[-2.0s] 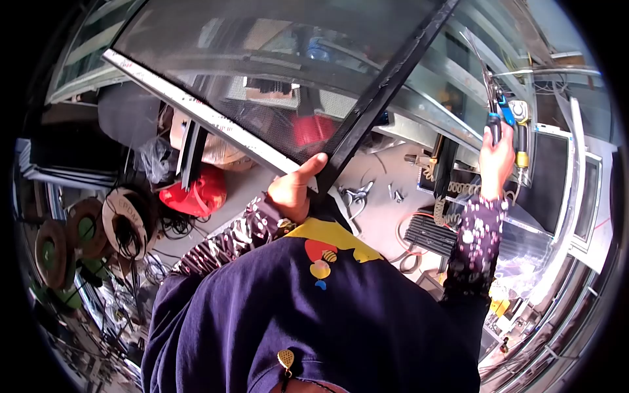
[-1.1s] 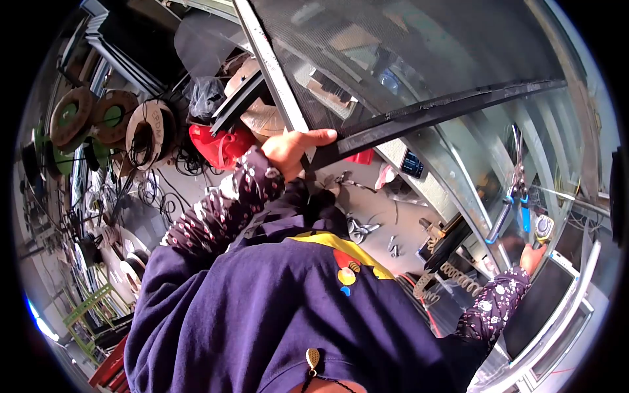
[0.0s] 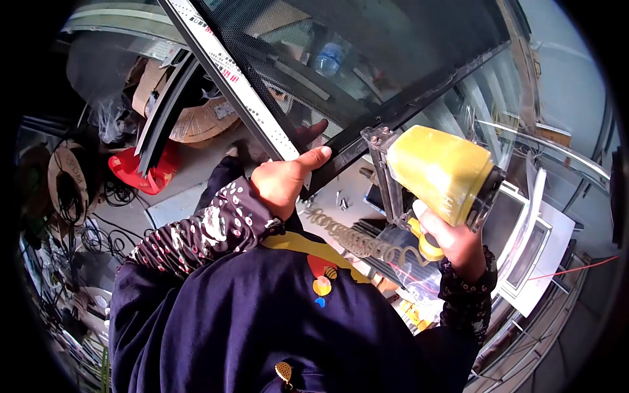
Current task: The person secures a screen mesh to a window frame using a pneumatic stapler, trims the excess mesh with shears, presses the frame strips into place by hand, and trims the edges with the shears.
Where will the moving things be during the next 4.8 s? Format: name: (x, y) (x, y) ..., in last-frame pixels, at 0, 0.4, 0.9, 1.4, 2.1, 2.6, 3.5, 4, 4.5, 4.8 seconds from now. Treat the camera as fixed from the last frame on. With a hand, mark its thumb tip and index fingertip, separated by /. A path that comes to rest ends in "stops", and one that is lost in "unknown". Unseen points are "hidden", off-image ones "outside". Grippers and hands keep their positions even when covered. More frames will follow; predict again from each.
black-framed mesh window screen: (354, 25) (349, 30) (337, 12) outside (302, 1) (293, 11) outside outside outside outside
yellow pneumatic stapler: (432, 187) (422, 175) (463, 193) (437, 178) (407, 182) (397, 188) (481, 236) (496, 191) (487, 178) (487, 180)
left hand: (326, 145)/(330, 146) (330, 145)/(331, 144) (281, 147)/(289, 149) (177, 160)/(134, 109) (288, 132)/(299, 80) (304, 134)/(311, 94) (376, 103)/(387, 64) (373, 92)/(396, 63) (407, 79)/(424, 62) (378, 64)/(387, 58)
right hand: (416, 212)/(426, 182) (407, 215)/(428, 169) (443, 210)/(442, 200) (421, 197)/(419, 181) (387, 210)/(393, 191) (379, 212)/(382, 197) (471, 242)/(487, 236) (493, 192)/(500, 194) (485, 181)/(498, 177) (492, 174)/(499, 168)

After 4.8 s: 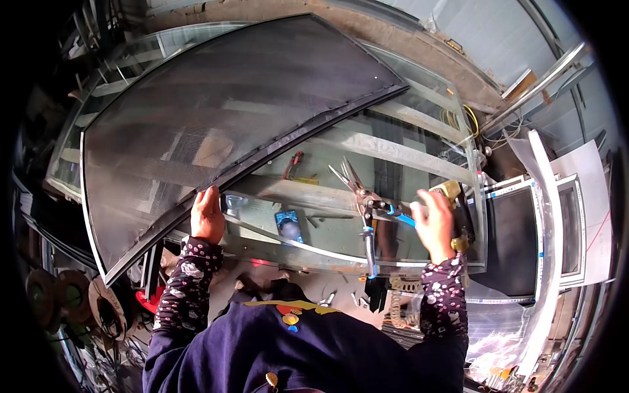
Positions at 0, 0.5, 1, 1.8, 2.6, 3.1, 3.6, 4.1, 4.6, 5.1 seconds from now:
black-framed mesh window screen: (226, 103) (221, 103) (217, 109) (197, 138) (220, 147) (197, 158) (199, 158) (206, 165) (204, 165) (195, 177)
blue-and-black handled metal shears: (368, 201) (398, 202) (425, 207) (414, 203) stops
left hand: (217, 194)/(219, 187) (286, 156)/(289, 125) (251, 176)/(256, 151) (141, 247)/(134, 230) (202, 243)/(199, 225) (122, 261)/(121, 259) (171, 251)/(169, 245) (272, 208)/(268, 181) (278, 204)/(281, 168) (281, 214)/(301, 191)
right hand: (416, 204)/(422, 191) (413, 218)/(419, 210) (426, 235)/(434, 224) (465, 363)/(487, 358) (429, 338)/(420, 343) (351, 311)/(342, 290) (345, 194)/(344, 184) (337, 202)/(338, 197) (332, 195)/(328, 180) (320, 198)/(303, 179)

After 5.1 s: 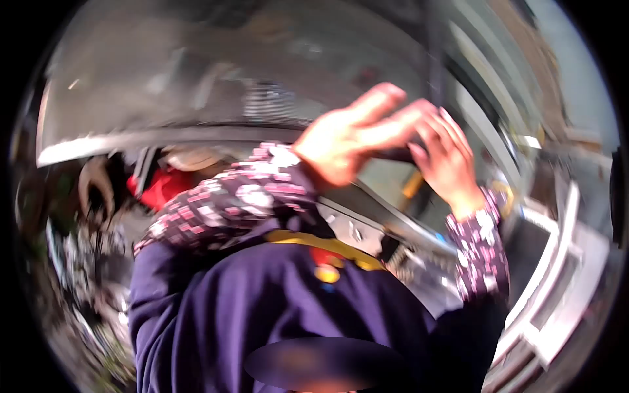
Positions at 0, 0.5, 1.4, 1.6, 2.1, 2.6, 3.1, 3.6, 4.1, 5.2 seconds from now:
black-framed mesh window screen: (251, 49) (244, 29) (185, 26) (177, 29) (168, 30) (201, 20) (164, 33) (144, 40) (129, 43) (121, 42)
left hand: (372, 146)/(418, 134) (352, 157)/(353, 96) (85, 136)/(87, 129) (80, 135)/(85, 126) (76, 125)/(85, 118) (70, 129)/(77, 118) (74, 128)/(84, 114) (69, 132)/(81, 117) (67, 153)/(75, 133) (73, 128)/(86, 124)
right hand: (419, 143)/(416, 114) (434, 135)/(412, 117) (445, 130)/(434, 111) (455, 133)/(445, 111) (461, 132)/(455, 111) (435, 145)/(431, 107) (99, 131)/(89, 116) (101, 133)/(93, 127) (101, 135)/(93, 131) (100, 135)/(93, 132)

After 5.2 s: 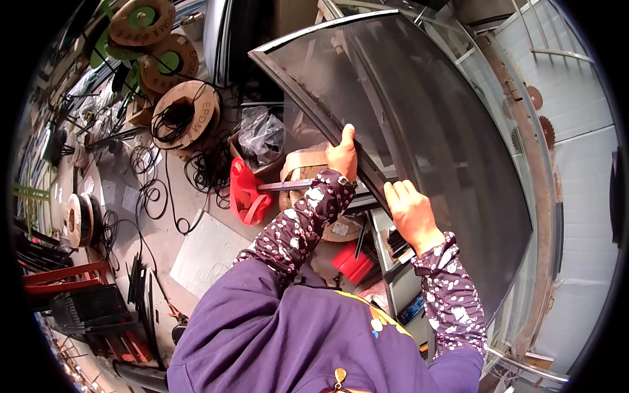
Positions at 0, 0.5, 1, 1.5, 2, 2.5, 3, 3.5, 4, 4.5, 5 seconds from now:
black-framed mesh window screen: (432, 142) (429, 146) (432, 147) (440, 151) (441, 164) (450, 176) (455, 177) (450, 167) (448, 163) (449, 156) (441, 157)
left hand: (351, 123)/(345, 129) (346, 124)/(346, 132) (329, 115)/(340, 127) (307, 73)/(313, 77) (312, 78)/(317, 82) (346, 120)/(351, 122) (351, 125)/(353, 131) (312, 82)/(324, 86) (316, 89)/(327, 90) (315, 89)/(322, 93) (326, 129)/(334, 134)
right hand: (394, 197)/(391, 184) (394, 196)/(390, 183) (396, 197)/(392, 184) (411, 197)/(404, 179) (395, 200)/(395, 191) (408, 203)/(406, 192) (416, 221)/(418, 202) (418, 217)/(414, 199) (420, 217)/(418, 199) (412, 218)/(413, 204) (437, 248)/(437, 230)

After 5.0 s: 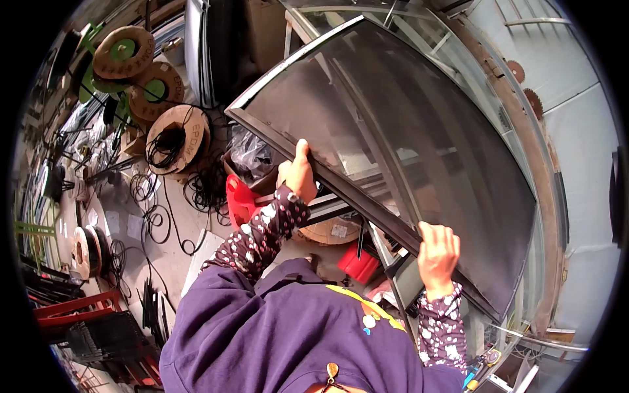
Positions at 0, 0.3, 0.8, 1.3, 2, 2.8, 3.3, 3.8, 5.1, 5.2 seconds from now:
black-framed mesh window screen: (418, 147) (408, 157) (411, 167) (414, 178) (383, 142) (375, 137) (357, 107) (336, 108) (409, 143) (420, 157)
left hand: (302, 138)/(312, 141) (266, 145)/(272, 144) (305, 181)/(316, 173) (307, 184)/(315, 165) (317, 196)/(331, 194) (317, 202)/(329, 202) (295, 179)/(307, 160) (288, 177)/(301, 164) (297, 188)/(309, 172) (303, 196)/(315, 179)
right hand: (427, 237)/(424, 220) (447, 255)/(444, 240) (455, 263)/(455, 249) (337, 190)/(337, 159) (329, 194)/(326, 171) (332, 194)/(326, 174) (305, 148)/(298, 132) (270, 170)/(287, 150) (362, 183)/(368, 178) (378, 209)/(386, 203)

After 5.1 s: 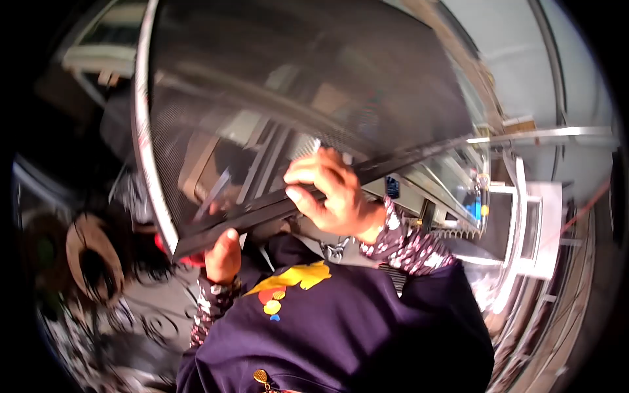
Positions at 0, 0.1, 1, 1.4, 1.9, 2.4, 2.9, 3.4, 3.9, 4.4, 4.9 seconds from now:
black-framed mesh window screen: (300, 84) (321, 88) (383, 86) (412, 117) (401, 134) (395, 144) (391, 146) (391, 140) (389, 137) (388, 137) (387, 142)
blue-and-black handled metal shears: (475, 199) (475, 199) (474, 186) (467, 175) (427, 205) (433, 211) (440, 202) (425, 197) (416, 190) (417, 189) (435, 210)
left hand: (228, 230)/(218, 199) (239, 230)/(230, 199) (288, 230)/(278, 214) (364, 219)/(359, 214) (298, 213)/(311, 200) (340, 222)/(344, 211) (333, 228)/(342, 217) (326, 227)/(328, 228) (319, 229)/(321, 232) (321, 229)/(326, 231) (337, 230)/(338, 220)
right hand: (294, 185)/(296, 176) (329, 191)/(332, 179) (464, 191)/(466, 191) (466, 208)/(467, 197) (456, 231)/(451, 212) (467, 239)/(461, 218) (478, 233)/(472, 212) (454, 220)/(448, 202) (447, 200)/(436, 186) (448, 203)/(438, 188) (469, 236)/(462, 218)

